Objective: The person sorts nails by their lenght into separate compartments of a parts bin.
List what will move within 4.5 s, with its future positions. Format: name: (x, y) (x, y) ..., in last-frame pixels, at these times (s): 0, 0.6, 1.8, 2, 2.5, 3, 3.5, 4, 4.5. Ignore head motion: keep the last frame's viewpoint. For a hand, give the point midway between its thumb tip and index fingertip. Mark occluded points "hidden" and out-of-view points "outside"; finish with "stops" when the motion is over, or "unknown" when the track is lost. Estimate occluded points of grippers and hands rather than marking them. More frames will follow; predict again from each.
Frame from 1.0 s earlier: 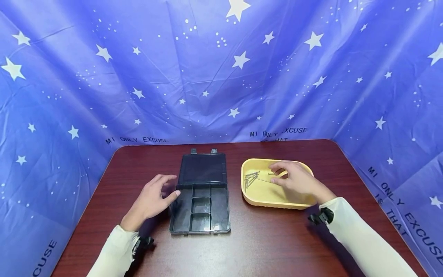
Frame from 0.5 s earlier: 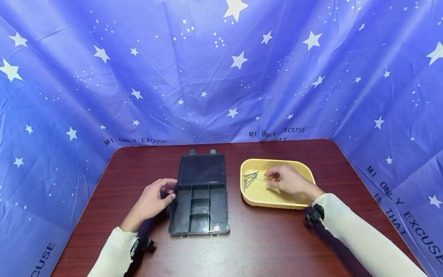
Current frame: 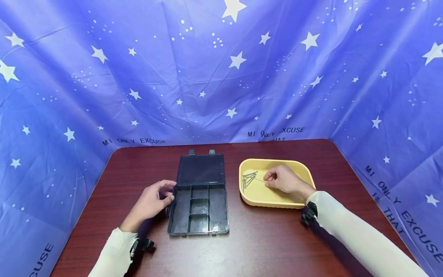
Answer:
long metal nail: (261, 181) (262, 182) (263, 184) (263, 181) (264, 171) (265, 171) (259, 169) (249, 157) (237, 150)
right hand: (269, 184) (272, 186) (273, 185) (274, 181) (277, 171) (274, 165) (266, 158) (253, 144) (241, 135)

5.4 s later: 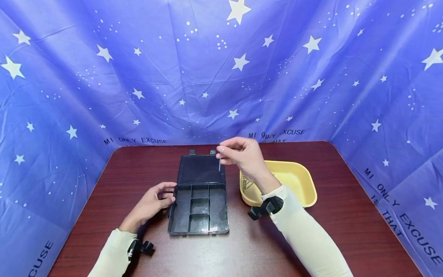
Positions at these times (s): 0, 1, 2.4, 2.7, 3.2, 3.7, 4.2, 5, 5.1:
long metal nail: (219, 162) (190, 194) (190, 202) stops
right hand: (223, 148) (191, 182) (191, 187) (197, 181) (214, 169) (234, 161) (253, 159) (271, 163) (271, 164)

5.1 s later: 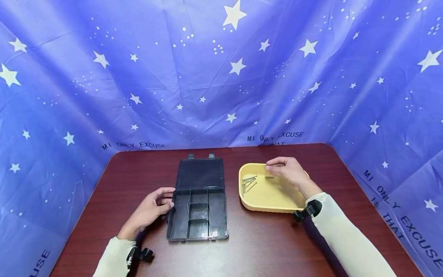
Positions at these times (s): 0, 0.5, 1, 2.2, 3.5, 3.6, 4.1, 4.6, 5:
short metal nail: (269, 177) (269, 177) (269, 177) (271, 187) (274, 179) (274, 175) (272, 164) (269, 154) (267, 151)
right hand: (270, 167) (270, 174) (271, 181) (274, 190) (275, 175) (275, 172) (275, 160) (273, 152) (271, 149)

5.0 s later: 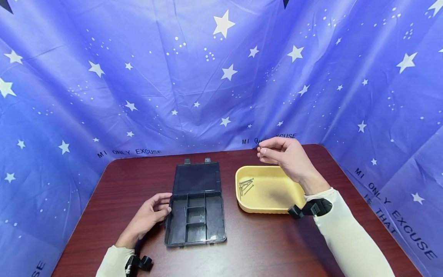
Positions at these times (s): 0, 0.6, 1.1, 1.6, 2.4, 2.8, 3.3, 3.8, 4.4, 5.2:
short metal nail: (259, 151) (254, 150) (242, 158) (226, 182) (218, 202) (217, 203) (208, 213) stops
right hand: (263, 149) (258, 148) (245, 157) (227, 180) (219, 199) (219, 199) (220, 198) (225, 190) (242, 173) (252, 178)

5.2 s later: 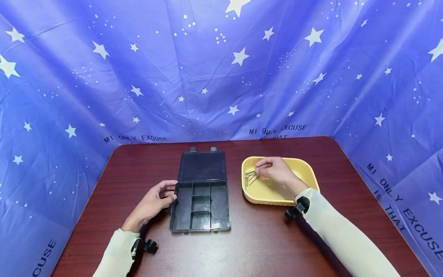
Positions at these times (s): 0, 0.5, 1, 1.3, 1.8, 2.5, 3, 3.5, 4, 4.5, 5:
long metal nail: (253, 181) (253, 181) (253, 181) (255, 186) (255, 184) (254, 179) (257, 177) (262, 172) (269, 165) (265, 157) (261, 153)
right hand: (259, 170) (263, 177) (263, 184) (264, 187) (266, 187) (263, 178) (264, 171) (266, 165) (270, 155) (268, 145) (263, 142)

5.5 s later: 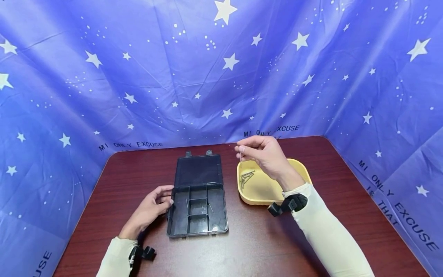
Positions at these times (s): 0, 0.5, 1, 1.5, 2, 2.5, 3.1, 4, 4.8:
long metal nail: (240, 158) (215, 173) (194, 190) (186, 202) (179, 211) stops
right hand: (242, 147) (214, 163) (194, 179) (185, 194) (187, 193) (193, 185) (212, 168) (249, 160) (258, 171)

